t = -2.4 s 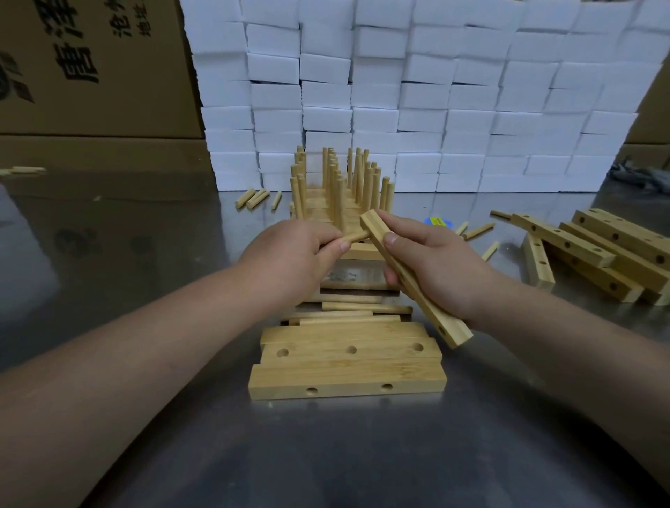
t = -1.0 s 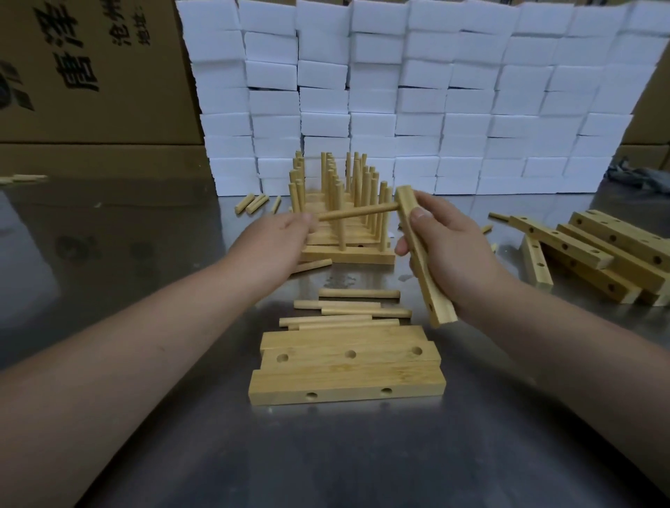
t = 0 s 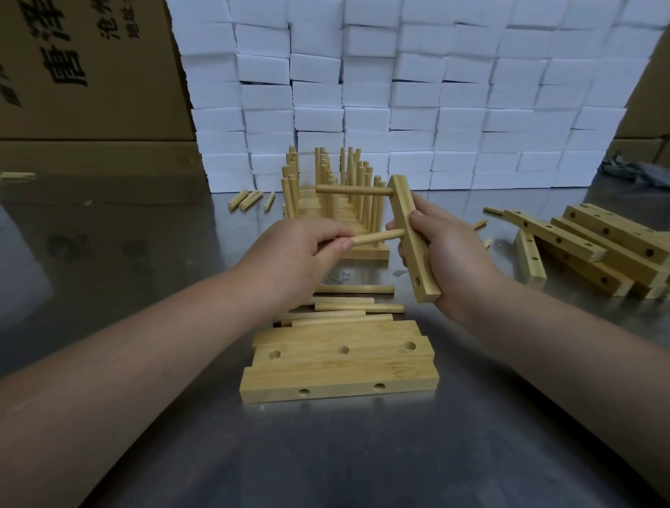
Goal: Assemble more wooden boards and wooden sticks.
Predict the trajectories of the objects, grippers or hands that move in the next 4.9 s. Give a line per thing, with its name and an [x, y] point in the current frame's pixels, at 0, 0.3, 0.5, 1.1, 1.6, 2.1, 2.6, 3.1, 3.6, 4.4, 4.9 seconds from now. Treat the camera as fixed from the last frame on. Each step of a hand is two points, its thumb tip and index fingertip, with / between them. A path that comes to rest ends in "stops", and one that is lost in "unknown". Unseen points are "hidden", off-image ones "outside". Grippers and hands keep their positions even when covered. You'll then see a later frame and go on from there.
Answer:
wooden board with holes: [412, 239] [405, 239] [405, 235] [396, 236] [423, 238] [422, 241] [426, 236] [428, 228] [417, 228] [391, 245] [363, 234]
wooden stick: [354, 190] [338, 192] [336, 187] [334, 183] [379, 180] [376, 191] [381, 185] [380, 176] [363, 174] [320, 180] [300, 189]
wooden stick: [368, 239] [361, 236] [360, 233] [355, 235] [376, 217] [374, 227] [377, 220] [378, 215] [365, 218] [358, 215] [357, 186]
wooden stick: [354, 289] [354, 289] [354, 289] [354, 289] [354, 289] [356, 297] [388, 270] [387, 270] [386, 270] [406, 247] [421, 181]
left hand: [348, 236]/[364, 231] [355, 233]/[364, 242] [357, 232]/[362, 237] [343, 203]/[349, 226] [336, 256]/[355, 259] [353, 289]/[355, 289] [377, 266]/[380, 273] [380, 263]/[398, 264] [387, 260]/[392, 278] [335, 234]/[337, 198] [322, 233]/[318, 213]
right hand: [406, 212]/[391, 192] [398, 210]/[379, 182] [398, 206]/[382, 179] [386, 222]/[388, 184] [417, 221]/[430, 207] [414, 225]/[429, 212] [418, 219]/[433, 198] [425, 211]/[424, 190] [408, 208]/[407, 182] [379, 232]/[357, 239] [418, 205]/[380, 236]

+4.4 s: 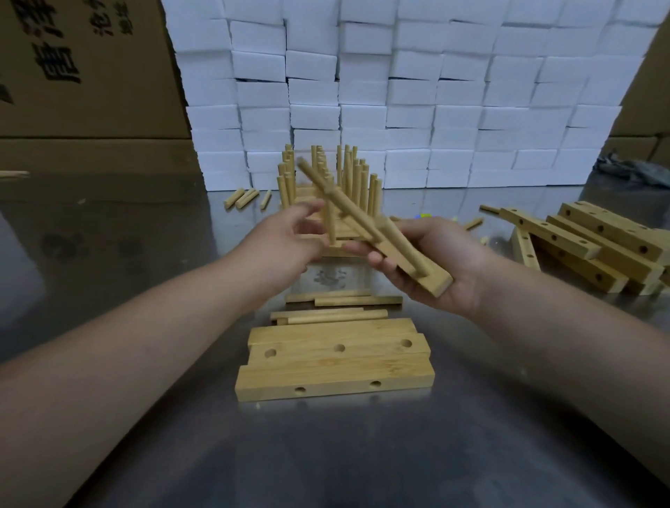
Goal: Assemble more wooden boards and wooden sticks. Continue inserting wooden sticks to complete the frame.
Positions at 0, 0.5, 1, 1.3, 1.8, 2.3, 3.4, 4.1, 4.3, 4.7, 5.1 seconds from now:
wooden board with holes: [387, 243] [360, 232] [336, 253] [335, 264] [336, 257] [333, 255] [336, 252] stops
wooden stick: [316, 178] [296, 186] [288, 214] [286, 227] [291, 220] [291, 214] stops
wooden stick: [354, 213] [353, 184] [335, 213] [332, 227] [336, 219] stops
wooden stick: [402, 245] [417, 179] [382, 212] [378, 226] [380, 218] [377, 214] stops
left hand: [331, 232]/[333, 196] [318, 231]/[314, 211] [298, 252]/[294, 257] [298, 259]/[283, 246] [291, 252]/[285, 259] [336, 289]/[342, 286] [330, 260]/[337, 258] [333, 266]/[338, 255] [330, 264]/[341, 257] [331, 262]/[344, 272] [333, 296]/[335, 290]
right hand: [375, 229]/[353, 236] [414, 203]/[376, 234] [392, 251]/[391, 259] [400, 252]/[391, 269] [373, 264]/[359, 255] [345, 253]/[348, 275] [359, 254]/[352, 250] [323, 290]/[323, 302] [313, 314]/[312, 311] [303, 335]/[300, 313] [308, 356]/[298, 316]

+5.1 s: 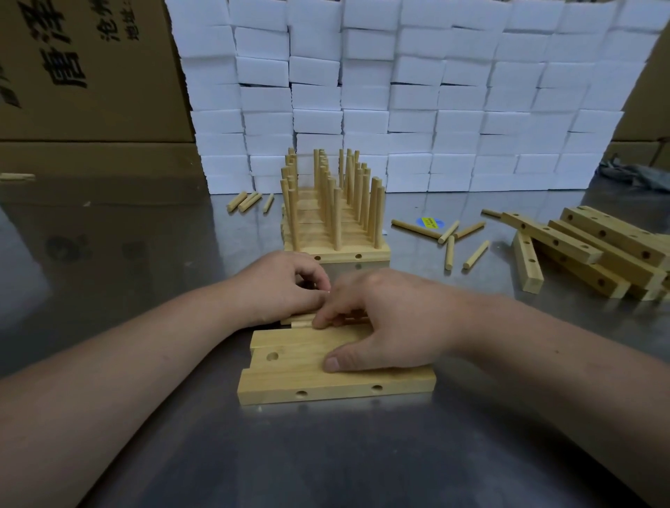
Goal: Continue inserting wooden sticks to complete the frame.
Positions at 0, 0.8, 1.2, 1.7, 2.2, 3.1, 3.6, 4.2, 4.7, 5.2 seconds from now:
wooden board with holes: [337, 353] [335, 354] [339, 358] [340, 358] [413, 260] [400, 254] [393, 267] [390, 273] [392, 267] [420, 253]
wooden board with holes: [329, 336] [329, 336] [331, 339] [335, 332] [340, 347] stops
wooden stick: hidden [331, 269] [333, 271] [332, 271] [321, 243] [341, 245] [324, 236] [320, 241] [332, 232] [364, 207]
left hand: [335, 300]/[336, 294] [327, 266]/[336, 269] [330, 270]/[338, 272] [328, 268]/[338, 266] [312, 242]/[324, 249] [327, 247]/[342, 236] [319, 236]/[330, 224] [323, 238]/[331, 238] [325, 218]/[337, 243] [357, 291]/[357, 290]
right hand: [310, 359]/[300, 319] [303, 368]/[305, 330] [307, 360]/[304, 329] [308, 356]/[299, 325] [400, 216]/[386, 247] [386, 221]/[368, 240] [371, 239]/[358, 214] [360, 240]/[344, 214] [362, 234]/[349, 213] [414, 234]/[396, 235]

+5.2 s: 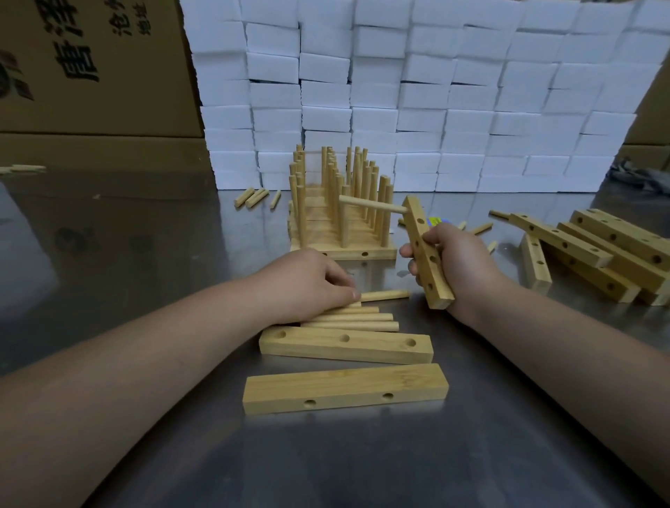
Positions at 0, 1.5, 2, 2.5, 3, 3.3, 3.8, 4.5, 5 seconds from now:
wooden board with holes: [427, 252] [416, 243] [408, 238] [407, 237] [414, 223] [426, 215] [416, 216] [424, 209] [419, 201]
wooden stick: [373, 204] [364, 189] [348, 186] [343, 187] [369, 169] [389, 157] [373, 158] [375, 150] [364, 146]
wooden stick: [372, 296] [375, 242] [366, 238] [371, 239] [365, 209] [383, 194] [370, 200] [377, 196] [367, 198]
wooden stick: [340, 306] [340, 306] [340, 306] [340, 306] [340, 306] [329, 304] [380, 256] [391, 258] [382, 256]
left hand: [363, 288]/[363, 288] [354, 237]/[372, 228] [362, 234]/[378, 227] [362, 228]/[366, 258] [342, 207]/[337, 224] [348, 296]/[346, 304] [380, 248]/[380, 262] [385, 262]/[408, 243] [385, 253]/[393, 245]
right hand: [422, 233]/[404, 233] [418, 225]/[396, 216] [408, 215]/[385, 192] [405, 218]/[386, 180] [411, 218]/[405, 204] [429, 211]/[417, 192] [421, 211]/[404, 190] [428, 209]/[410, 189] [423, 202]/[412, 169]

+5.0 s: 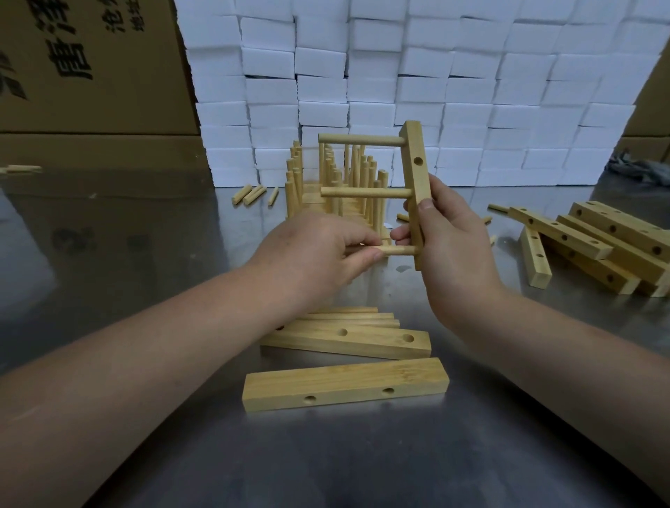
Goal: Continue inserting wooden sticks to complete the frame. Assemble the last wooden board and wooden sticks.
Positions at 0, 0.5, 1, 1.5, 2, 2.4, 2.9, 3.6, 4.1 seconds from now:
wooden board with holes: [418, 195] [419, 186] [416, 192] [376, 244] [349, 253] [338, 260] [341, 256] stops
wooden stick: [361, 139] [357, 133] [364, 123] [302, 195] [296, 213] [290, 222] [293, 220] [296, 218] [296, 213]
wooden stick: [365, 192] [364, 192] [375, 170] [360, 222] [349, 213] [337, 221] [339, 218] [342, 218] [341, 213]
wooden stick: [381, 250] [394, 254] [392, 228] [433, 256] [405, 213] [384, 220] [386, 215] stops
left hand: [384, 248]/[392, 240] [389, 241]/[388, 285] [337, 214]/[365, 239] [339, 235]/[335, 189] [322, 251]/[311, 254] [312, 257]/[284, 236] [296, 253]/[288, 238] [307, 244]/[298, 265] [362, 351]/[382, 312]
right hand: [422, 196]/[410, 162] [421, 195]/[413, 161] [421, 193]/[407, 176] [390, 239]/[364, 258] [409, 221]/[394, 239] [394, 244]/[389, 248] [385, 263]/[388, 265] [377, 256]/[375, 258] [379, 252]/[376, 248]

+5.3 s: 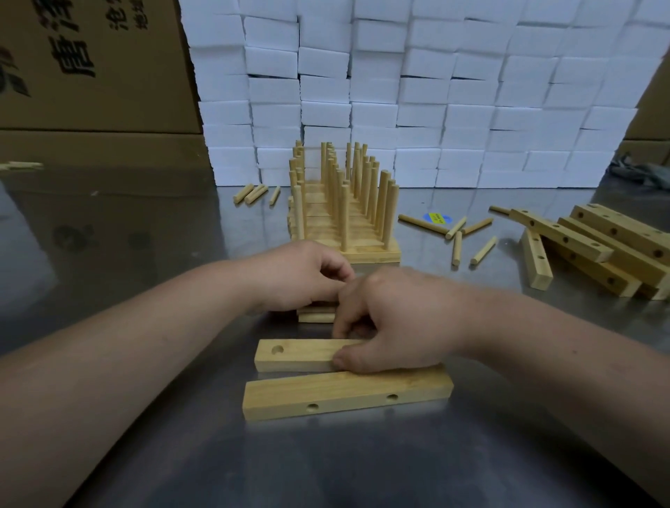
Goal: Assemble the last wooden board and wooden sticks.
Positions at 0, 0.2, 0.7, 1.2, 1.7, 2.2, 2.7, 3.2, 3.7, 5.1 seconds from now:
wooden board with holes: [343, 355] [347, 323] [375, 269] [399, 259] [395, 263] [392, 268] [391, 271] [397, 261] [408, 252] [407, 250]
wooden stick: hidden hidden hidden [328, 244] [331, 239] [327, 241] [335, 241] [322, 233] [342, 211] [341, 209]
wooden stick: [319, 310] [319, 310] [319, 310] [319, 310] [319, 310] [319, 310] [319, 310] [319, 310] [346, 312] [366, 254]
left hand: [363, 292]/[363, 295] [360, 270]/[366, 281] [325, 248]/[334, 269] [327, 241]/[343, 229] [323, 242]/[336, 221] [326, 238]/[335, 230] [328, 234]/[345, 236] [296, 203]/[334, 237] [364, 305]/[358, 309] [356, 252]/[374, 240]
right hand: [320, 357]/[328, 349] [327, 327]/[337, 324] [350, 265]/[365, 260] [377, 248]/[370, 256] [381, 258]/[352, 243] [372, 258]/[347, 229] [367, 265]/[352, 224] [373, 249]/[357, 231] [400, 230]/[376, 222] [398, 234]/[373, 225]

